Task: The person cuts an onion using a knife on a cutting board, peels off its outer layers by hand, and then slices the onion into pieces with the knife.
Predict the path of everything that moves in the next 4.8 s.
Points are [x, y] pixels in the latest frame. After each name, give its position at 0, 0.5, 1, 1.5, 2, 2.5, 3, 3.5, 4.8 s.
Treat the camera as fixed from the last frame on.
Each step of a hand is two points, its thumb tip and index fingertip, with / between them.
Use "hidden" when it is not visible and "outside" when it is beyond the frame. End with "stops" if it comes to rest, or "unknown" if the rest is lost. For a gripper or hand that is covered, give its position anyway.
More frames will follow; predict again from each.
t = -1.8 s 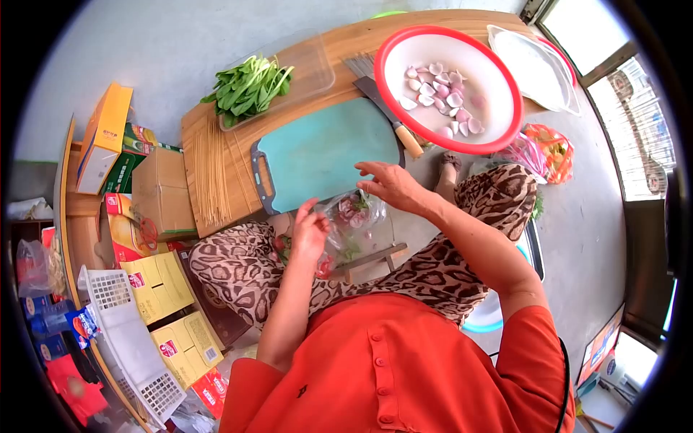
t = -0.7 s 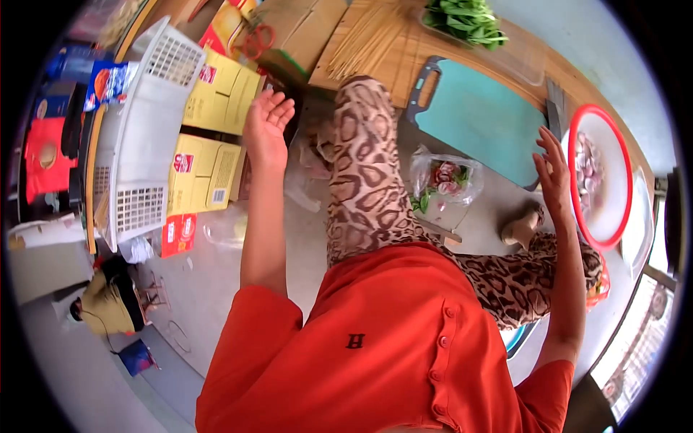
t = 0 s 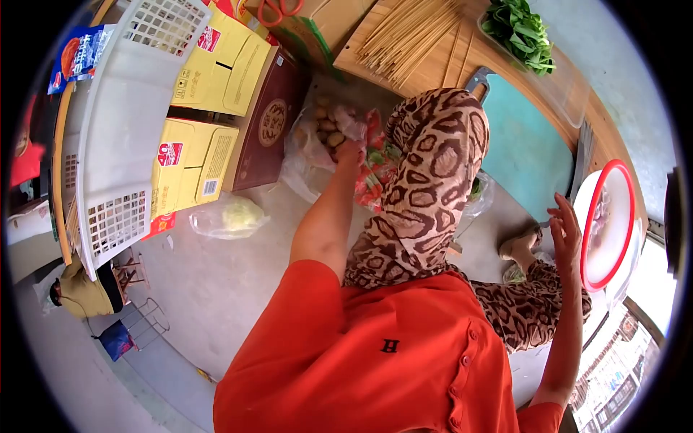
cleaver with wooden handle: [580, 173] [580, 173] [580, 173] [580, 173] [580, 173] [580, 173] [579, 185] [583, 189] [546, 199]
red onion: hidden hidden hidden hidden hidden hidden [294, 142] [460, 71] [523, 159]
left hand: [360, 142]/[359, 139] [363, 162]/[364, 153] [352, 162]/[346, 160] [361, 156]/[360, 156] [358, 158]/[358, 158] [354, 160]/[357, 160] [286, 140]/[293, 130] [473, 36]/[470, 50] [524, 175]/[520, 160]
right hand: [554, 220]/[556, 196] [547, 220]/[548, 196] [554, 236]/[557, 212] [559, 258]/[567, 236] [556, 252]/[564, 231] [560, 236]/[567, 220] [556, 220]/[573, 208] [565, 213]/[575, 205] [536, 241]/[541, 229]

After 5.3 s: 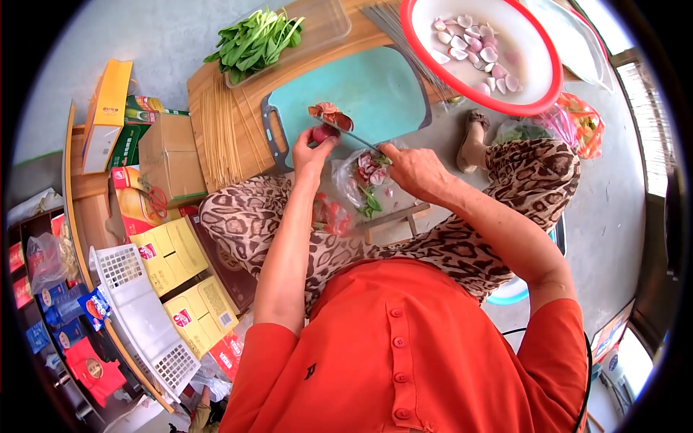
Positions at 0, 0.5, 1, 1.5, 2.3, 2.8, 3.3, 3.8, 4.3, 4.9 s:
cleaver with wooden handle: [355, 139] [346, 141] [352, 138] [347, 142] [340, 137] [339, 136] [328, 127] [362, 105] [369, 110] [373, 109]
red onion: [323, 130] [319, 131] [323, 130] [321, 133] [321, 134] [322, 134] [326, 132] [328, 139] [331, 136] [343, 119]
left hand: [334, 137]/[324, 131] [336, 137]/[325, 130] [336, 134]/[322, 128] [333, 135]/[326, 134] [335, 135]/[326, 134] [333, 135]/[327, 130] [339, 137]/[329, 132] [335, 148]/[318, 131] [334, 148]/[327, 124] [353, 126]/[335, 100]
right hand: [394, 165]/[391, 155] [387, 173]/[385, 160] [393, 170]/[389, 157] [387, 174]/[388, 164] [384, 168]/[380, 156] [384, 165]/[380, 155] [367, 152]/[365, 143] [390, 135]/[392, 129] [395, 139]/[399, 137] [396, 142]/[399, 138]

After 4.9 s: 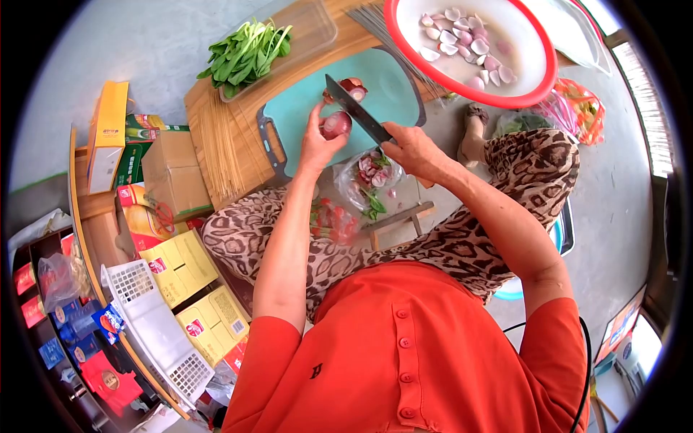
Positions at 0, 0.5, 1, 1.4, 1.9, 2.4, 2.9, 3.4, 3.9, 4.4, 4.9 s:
cleaver with wooden handle: [363, 115] [359, 115] [335, 144] [335, 145] [333, 144] [331, 142] [329, 137] [324, 133] [320, 131] [317, 128] [323, 110]
red onion: [336, 126] [331, 127] [318, 140] [318, 141] [319, 140] [319, 138] [319, 137] [319, 137] [322, 138] [323, 137] [290, 123]
left hand: [346, 133]/[326, 108] [344, 134]/[324, 116] [330, 146]/[311, 130] [328, 145]/[314, 131] [327, 144]/[313, 132] [330, 145]/[316, 130] [332, 143]/[321, 131] [332, 143]/[321, 128] [332, 146]/[319, 130] [333, 145]/[314, 129] [302, 126]/[284, 115]
right hand: [388, 146]/[391, 142] [385, 146]/[386, 137] [379, 177]/[373, 158] [381, 177]/[372, 160] [378, 177]/[371, 161] [370, 177]/[373, 162] [376, 167]/[372, 160] [369, 161]/[363, 153] [366, 161]/[360, 154] [353, 149]/[351, 143] [371, 134]/[359, 117]

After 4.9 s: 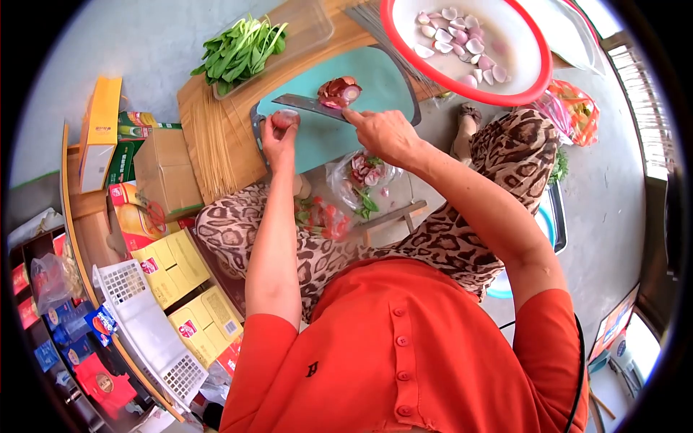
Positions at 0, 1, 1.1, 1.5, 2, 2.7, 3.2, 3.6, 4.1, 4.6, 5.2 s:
cleaver with wooden handle: [317, 107] [347, 130] [354, 133] [397, 77] [421, 65] [390, 70] [360, 97] [359, 95] [347, 101] stops
red onion: [284, 120] [325, 97] [316, 88] [280, 127] [280, 127] [280, 127] [279, 128] [339, 104] stops
onion end with papery brown skin: [340, 92] [340, 92] [340, 92] [343, 92] [364, 155] hidden hidden hidden hidden hidden hidden
left hand: [295, 124]/[278, 112] [333, 103]/[333, 88] [329, 92]/[327, 80] [344, 102]/[338, 78] [366, 149]/[368, 138] [351, 164]/[347, 159] [287, 136]/[263, 123] [345, 117]/[326, 93] [338, 118]/[325, 104] stops
right hand: [365, 131]/[353, 114] [391, 135]/[365, 120] [401, 139]/[375, 124] [445, 124]/[431, 91] [442, 111]/[435, 83] [413, 112]/[410, 87] [388, 130]/[382, 113] [389, 128]/[387, 112] [382, 127]/[377, 112] stops

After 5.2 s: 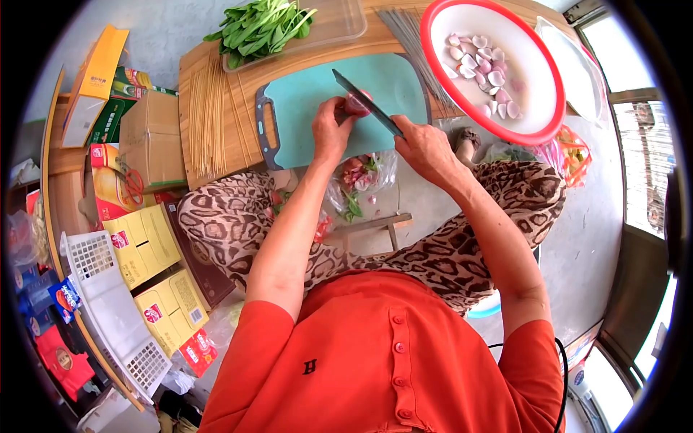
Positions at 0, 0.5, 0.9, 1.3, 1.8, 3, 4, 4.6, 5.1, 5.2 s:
cleaver with wooden handle: [370, 106] [372, 106] [372, 106] [369, 101] [364, 97] [418, 84] [446, 90] stops
red onion: [356, 104] [358, 103] [358, 102] [359, 103] [359, 102] [357, 103] [419, 125] [421, 126] [421, 116] [424, 118]
left hand: [352, 116]/[344, 101] [359, 113]/[346, 101] [358, 114]/[345, 102] [357, 114]/[346, 101] [359, 113]/[347, 102] [361, 123]/[340, 92] [392, 131]/[391, 100] [396, 112]/[397, 108] [405, 119]/[412, 102] [405, 119]/[414, 102]
right hand: [400, 140]/[398, 124] [401, 140]/[398, 128] [401, 140]/[398, 129] [399, 139]/[401, 134] [396, 127]/[398, 127] [419, 120]/[421, 105] [410, 140]/[412, 107] [420, 138]/[428, 106] [418, 129]/[405, 108] [417, 132]/[406, 109]

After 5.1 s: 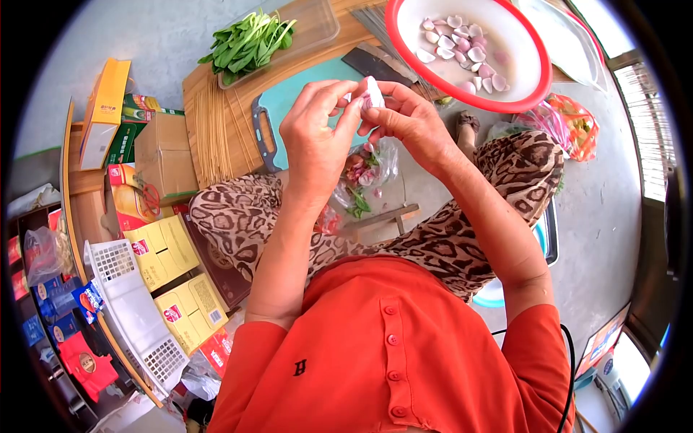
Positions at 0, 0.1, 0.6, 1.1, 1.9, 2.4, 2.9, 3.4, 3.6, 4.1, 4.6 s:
red onion: [369, 95] [371, 96] [377, 98] [380, 96] [386, 88] [389, 90] [386, 91] [380, 90] [377, 91] [367, 103] [375, 98]
left hand: [355, 101]/[355, 84] [355, 101]/[357, 84] [355, 103]/[355, 92] [359, 100]/[354, 98] [350, 102]/[342, 94] [380, 120]/[369, 104] [366, 107]/[360, 104] [352, 102]/[350, 95] [353, 101]/[350, 85] [351, 99]/[350, 83] [362, 101]/[361, 93]
right hand: [370, 108]/[362, 93] [368, 111]/[362, 93] [367, 115]/[374, 88] [370, 114]/[383, 82] [396, 83]/[373, 84] [398, 87]/[380, 85] [394, 90]/[376, 84] [392, 90]/[377, 84] [385, 92]/[376, 82] [369, 106]/[362, 83] [365, 113]/[372, 89]

